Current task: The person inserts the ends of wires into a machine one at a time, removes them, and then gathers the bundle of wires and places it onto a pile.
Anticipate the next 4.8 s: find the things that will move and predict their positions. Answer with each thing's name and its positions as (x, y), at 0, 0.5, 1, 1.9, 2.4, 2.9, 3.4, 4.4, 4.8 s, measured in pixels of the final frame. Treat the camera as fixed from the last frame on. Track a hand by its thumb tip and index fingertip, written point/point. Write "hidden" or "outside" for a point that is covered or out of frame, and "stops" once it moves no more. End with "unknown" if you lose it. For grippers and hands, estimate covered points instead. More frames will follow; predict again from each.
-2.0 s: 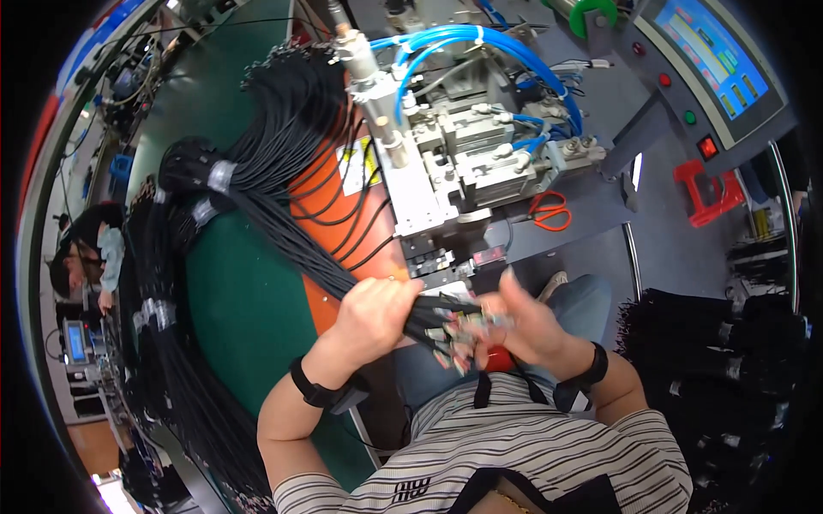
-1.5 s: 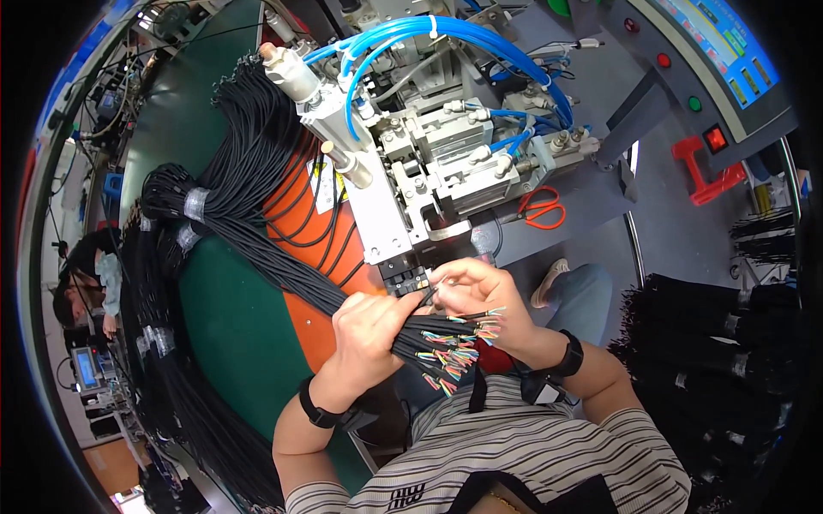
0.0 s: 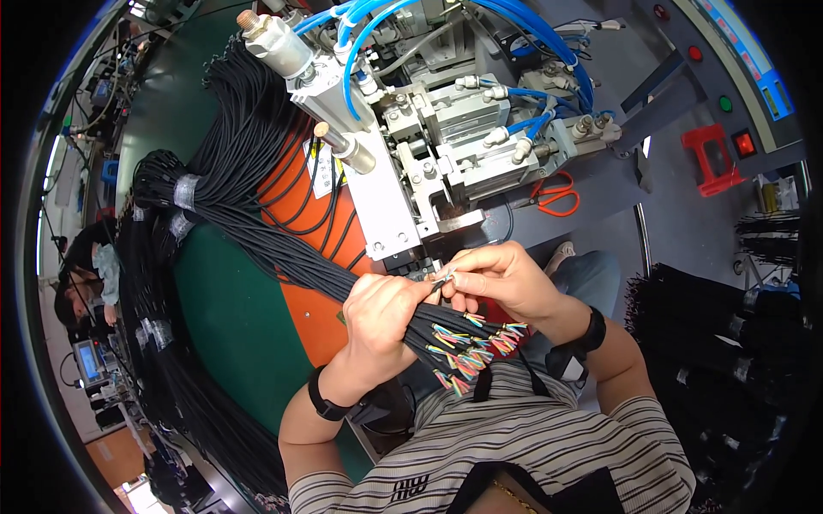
left hand: (437, 304)/(431, 286) (434, 324)/(432, 302) (419, 307)/(429, 269) (424, 304)/(436, 268) (421, 304)/(435, 268) (391, 300)/(389, 272) (425, 315)/(423, 286) (430, 311)/(425, 294) (432, 311)/(427, 294)
right hand: (455, 279)/(438, 278) (454, 297)/(447, 294) (453, 270)/(457, 265) (452, 270)/(454, 263) (449, 262)/(450, 254) (455, 285)/(457, 278) (451, 279)/(439, 267) (448, 284)/(435, 282) (450, 281)/(439, 280)

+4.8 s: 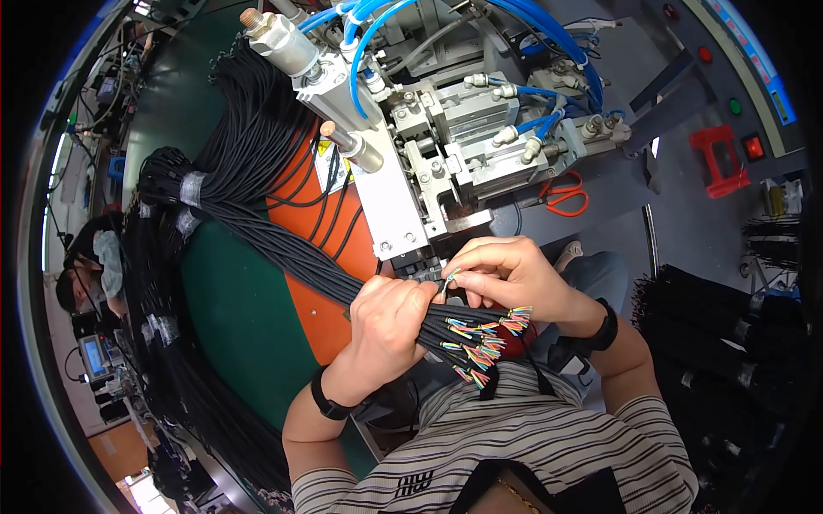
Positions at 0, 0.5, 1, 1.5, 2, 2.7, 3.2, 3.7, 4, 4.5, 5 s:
left hand: (439, 309)/(435, 292) (438, 308)/(435, 297) (427, 307)/(431, 278) (421, 313)/(432, 269) (425, 312)/(443, 272) (428, 303)/(441, 266) (429, 305)/(442, 269) (430, 300)/(443, 265) (426, 301)/(441, 266) (412, 323)/(418, 293) (420, 324)/(413, 294)
right hand: (458, 279)/(447, 278) (454, 281)/(452, 278) (456, 272)/(458, 264) (456, 268)/(460, 263) (458, 268)/(459, 262) (456, 262)/(458, 258) (453, 261)/(455, 253) (461, 256)/(463, 251) (460, 256)/(462, 250) (460, 264)/(457, 256) (448, 300)/(436, 292)

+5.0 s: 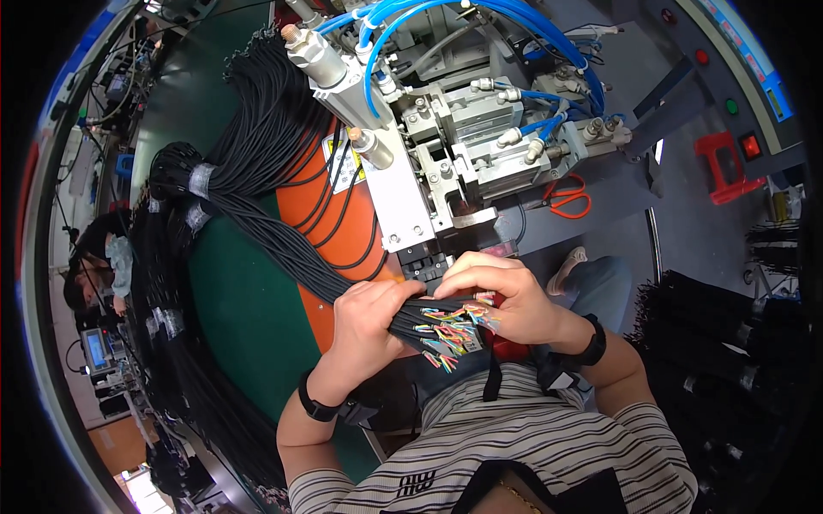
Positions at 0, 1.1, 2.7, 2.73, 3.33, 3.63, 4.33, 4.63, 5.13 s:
left hand: (427, 320)/(421, 290) (423, 344)/(428, 310) (429, 328)/(433, 296) (432, 326)/(436, 293) (434, 304)/(449, 265) (437, 299)/(450, 264) (399, 300)/(396, 268) (429, 314)/(428, 286) (440, 302)/(427, 287)
right hand: (454, 296)/(443, 288) (446, 316)/(435, 307) (453, 283)/(448, 277) (455, 278)/(453, 274) (464, 271)/(471, 264) (468, 267)/(469, 259) (474, 282)/(463, 266) (467, 292)/(453, 274) (466, 269)/(449, 254)

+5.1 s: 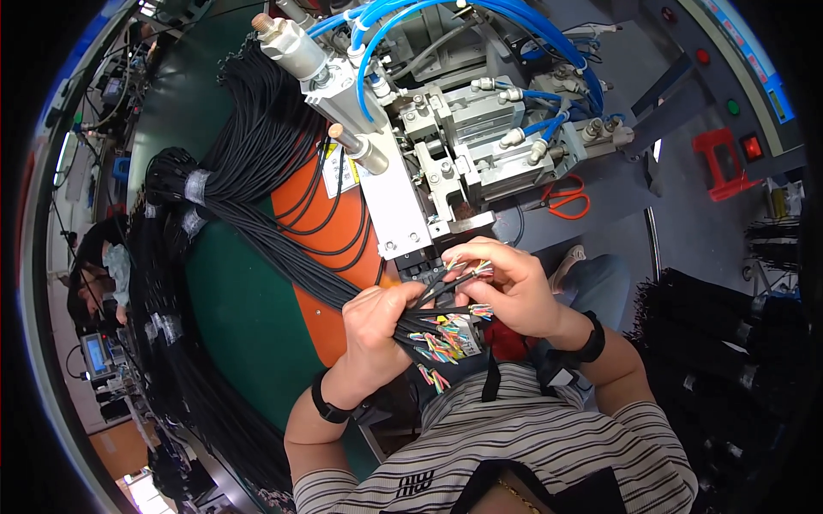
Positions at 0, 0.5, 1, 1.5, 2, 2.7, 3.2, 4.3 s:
left hand: (437, 307)/(423, 292) (445, 315)/(439, 292) (439, 319)/(438, 292) (437, 326)/(432, 294) (399, 320)/(418, 316) (424, 314)/(439, 269) (427, 313)/(448, 270) (433, 306)/(446, 269)
right hand: (463, 273)/(445, 259) (444, 293)/(434, 268) (461, 283)/(446, 275) (463, 286)/(443, 284) (446, 301)/(433, 298) (463, 272)/(467, 267) stops

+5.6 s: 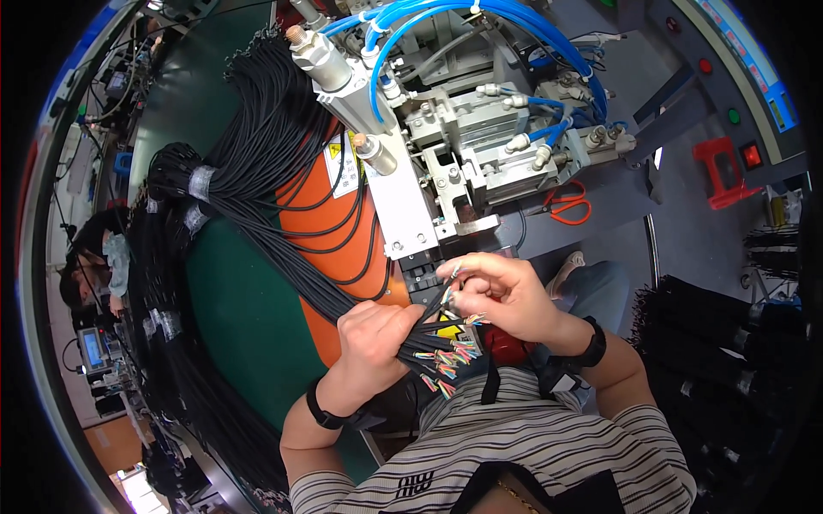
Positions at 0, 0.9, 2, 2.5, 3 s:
left hand: (426, 336)/(424, 306) (450, 311)/(442, 284) (452, 310)/(441, 288) (443, 311)/(447, 283) (442, 307)/(446, 282)
right hand: (457, 298)/(442, 280) (461, 271)/(446, 265) (461, 270)/(442, 270) (450, 287)/(438, 272) (462, 273)/(452, 262)

